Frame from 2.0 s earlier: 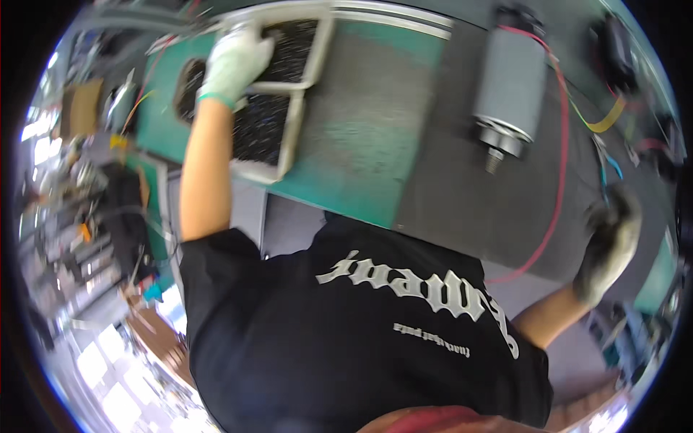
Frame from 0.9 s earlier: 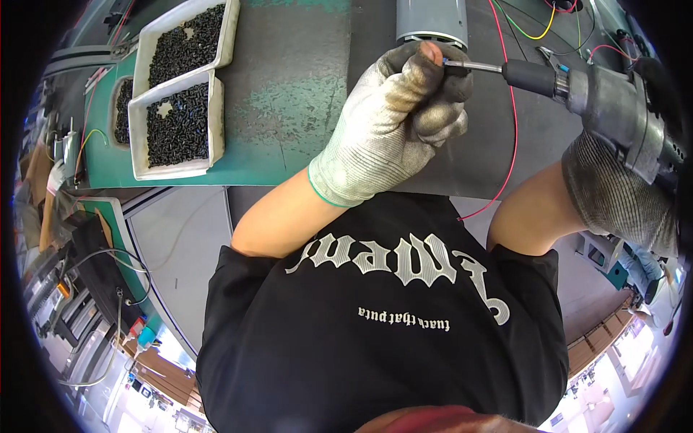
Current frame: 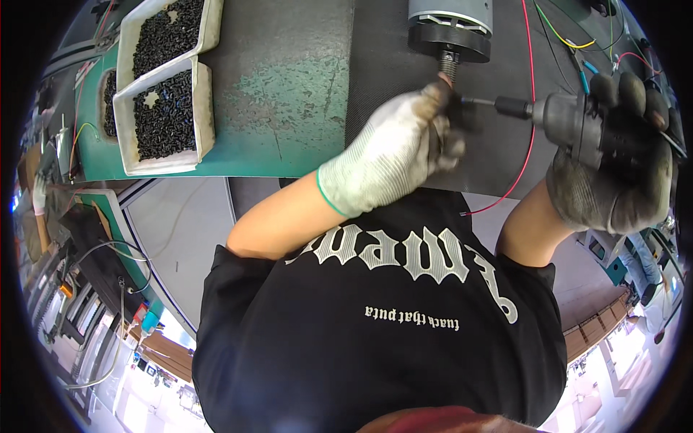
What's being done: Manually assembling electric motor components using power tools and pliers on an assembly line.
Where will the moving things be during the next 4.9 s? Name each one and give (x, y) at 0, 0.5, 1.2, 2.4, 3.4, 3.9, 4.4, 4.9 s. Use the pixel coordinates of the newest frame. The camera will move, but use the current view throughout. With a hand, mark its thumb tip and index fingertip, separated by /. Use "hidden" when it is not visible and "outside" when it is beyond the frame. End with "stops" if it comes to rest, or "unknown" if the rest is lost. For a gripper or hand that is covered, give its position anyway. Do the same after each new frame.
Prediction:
grey cylindrical electric motor with wires: (450, 19) (452, 24) (454, 28) outside outside outside outside (449, 24)
grey and black pneumatic screwdriver: (596, 130) (589, 90) (590, 89) (640, 143) (600, 138) (605, 154) (611, 176) (599, 104)
left hand: (442, 78)/(459, 105) (449, 69)/(454, 69) (446, 67)/(452, 68) (446, 68)/(460, 72) (137, 107)/(126, 106) (417, 104)/(452, 113) (451, 107)/(468, 118) (438, 65)/(459, 78)

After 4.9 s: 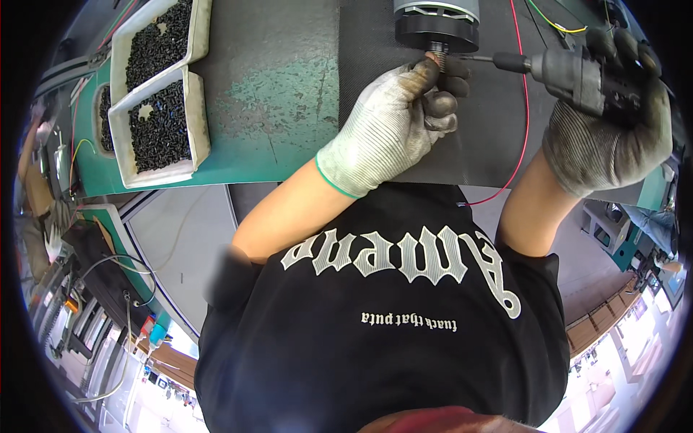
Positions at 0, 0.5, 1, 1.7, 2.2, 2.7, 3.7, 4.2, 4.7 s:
grey cylindrical electric motor with wires: (436, 16) (445, 20) (446, 21) (434, 9) outside stops
grey and black pneumatic screwdriver: (593, 84) (549, 44) (516, 29) (652, 133) hidden hidden hidden hidden hidden
blue-handled pliers: (573, 58) (573, 58) (573, 58) (573, 58) (579, 68) (595, 75) (645, 106) (632, 102) (608, 79)
left hand: (427, 57)/(450, 68) (443, 64)/(453, 84) (450, 64)/(449, 90) (436, 78)/(416, 65) (133, 138)/(138, 132) (107, 116)/(105, 117) (90, 132)/(87, 123) (96, 103)/(96, 91) (457, 8)/outside
right hand: (657, 118)/(644, 69) (654, 86)/(625, 34) (626, 60)/(607, 22) unknown

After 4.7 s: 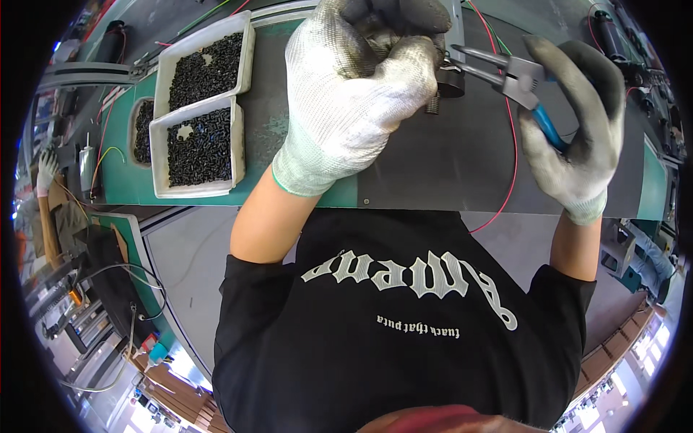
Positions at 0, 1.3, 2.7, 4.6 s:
grey cylindrical electric motor with wires: (449, 49) (449, 49) (499, 33) outside
blue-handled pliers: (527, 87) (517, 77) (581, 93) (545, 74)
left hand: (438, 68)/(439, 39) (444, 53)/(447, 34) (557, 42)/outside (448, 162)/(448, 136)
right hand: (530, 108)/(541, 45) (531, 102)/(522, 41) (581, 110)/(561, 53) outside

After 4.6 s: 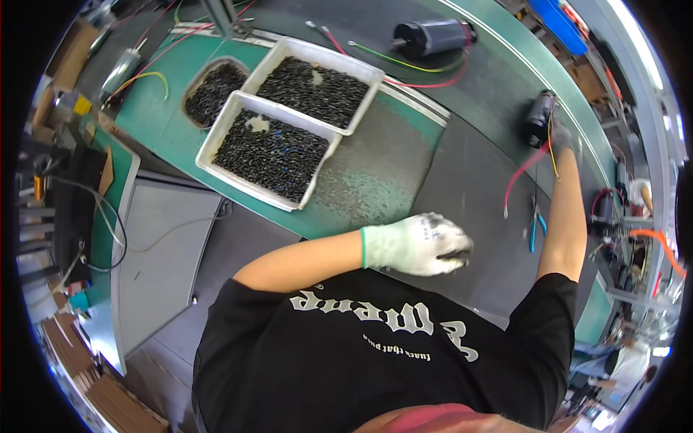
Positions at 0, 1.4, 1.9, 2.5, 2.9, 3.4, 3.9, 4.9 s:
grey cylindrical electric motor with wires: (539, 118) (549, 132) stops
grey and black pneumatic screwdriver: (609, 229) (609, 229) (609, 229) (571, 246) (552, 259) (558, 254) (539, 263) (532, 264)
left hand: (457, 258)/(461, 240) (295, 78)/(289, 63) (290, 76)/(291, 66) (291, 79)/(283, 72) (296, 73)/(288, 58) (455, 208)/(471, 210) (453, 228)/(463, 229) (467, 238)/(467, 245)
right hand: (540, 105)/(538, 114) (449, 222)/(449, 228) (590, 230)/(598, 230) (560, 245)/(574, 216) (541, 264)/(554, 230) (582, 278)/(585, 251) (554, 278)/(555, 260) (554, 264)/(555, 247)

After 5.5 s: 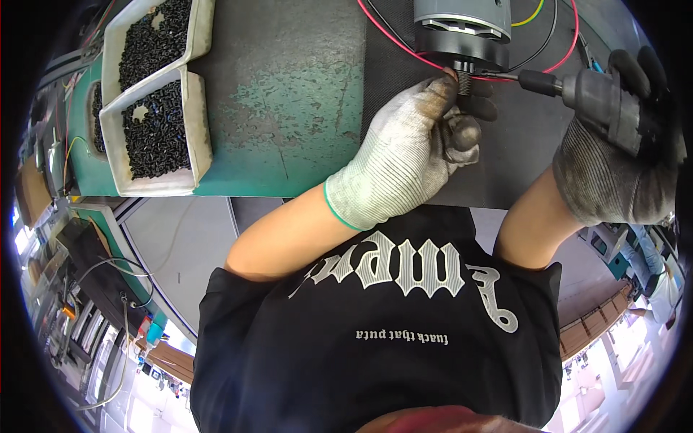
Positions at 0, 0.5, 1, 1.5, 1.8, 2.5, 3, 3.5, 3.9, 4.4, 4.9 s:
grey cylindrical electric motor with wires: (462, 27) (469, 31) (474, 29) outside outside outside outside outside outside (497, 26) (505, 31)
grey and black pneumatic screwdriver: (623, 114) (614, 113) (606, 102) (647, 129) (627, 143) (627, 145) (615, 167) (644, 225) (631, 216) (609, 119) (601, 117)
left hand: (445, 73)/(480, 91) (447, 74)/(479, 91) (461, 76)/(491, 98) (485, 88)/(484, 97) (163, 96)/(151, 89) (140, 103)/(130, 104) (133, 123)/(120, 104) (496, 153)/(518, 169) (505, 141)/(504, 165) (466, 64)/(493, 94) (485, 71)/(501, 110)
right hand: (649, 119)/(641, 88) (644, 108)/(636, 79) (638, 101)/(627, 73) unknown

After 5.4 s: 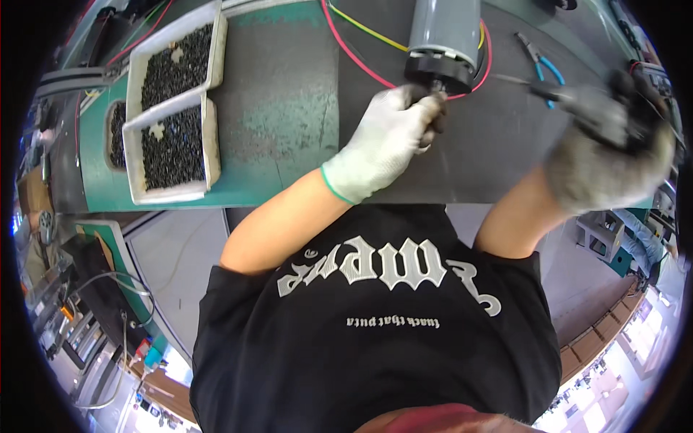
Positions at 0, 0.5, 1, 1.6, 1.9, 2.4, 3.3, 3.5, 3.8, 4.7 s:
grey cylindrical electric motor with wires: (445, 38) (439, 20) stops
grey and black pneumatic screwdriver: (609, 117) (618, 80) stops
blue-handled pliers: (539, 61) (539, 61) (539, 61) (539, 61) (539, 61) (539, 61) (539, 61) (539, 61) (539, 61) (537, 74)
left hand: (441, 97)/(444, 117) (423, 126)/(400, 104) (111, 138)/(107, 137) (113, 138)/(107, 135) (115, 143)/(110, 137) (114, 144)/(109, 134) (108, 143)/(111, 141) (102, 140)/(105, 136) (98, 142)/(100, 140) (451, 20)/(454, 13)
right hand: (626, 115)/(626, 84) (540, 65)/(569, 50) (542, 67)/(548, 48) stops

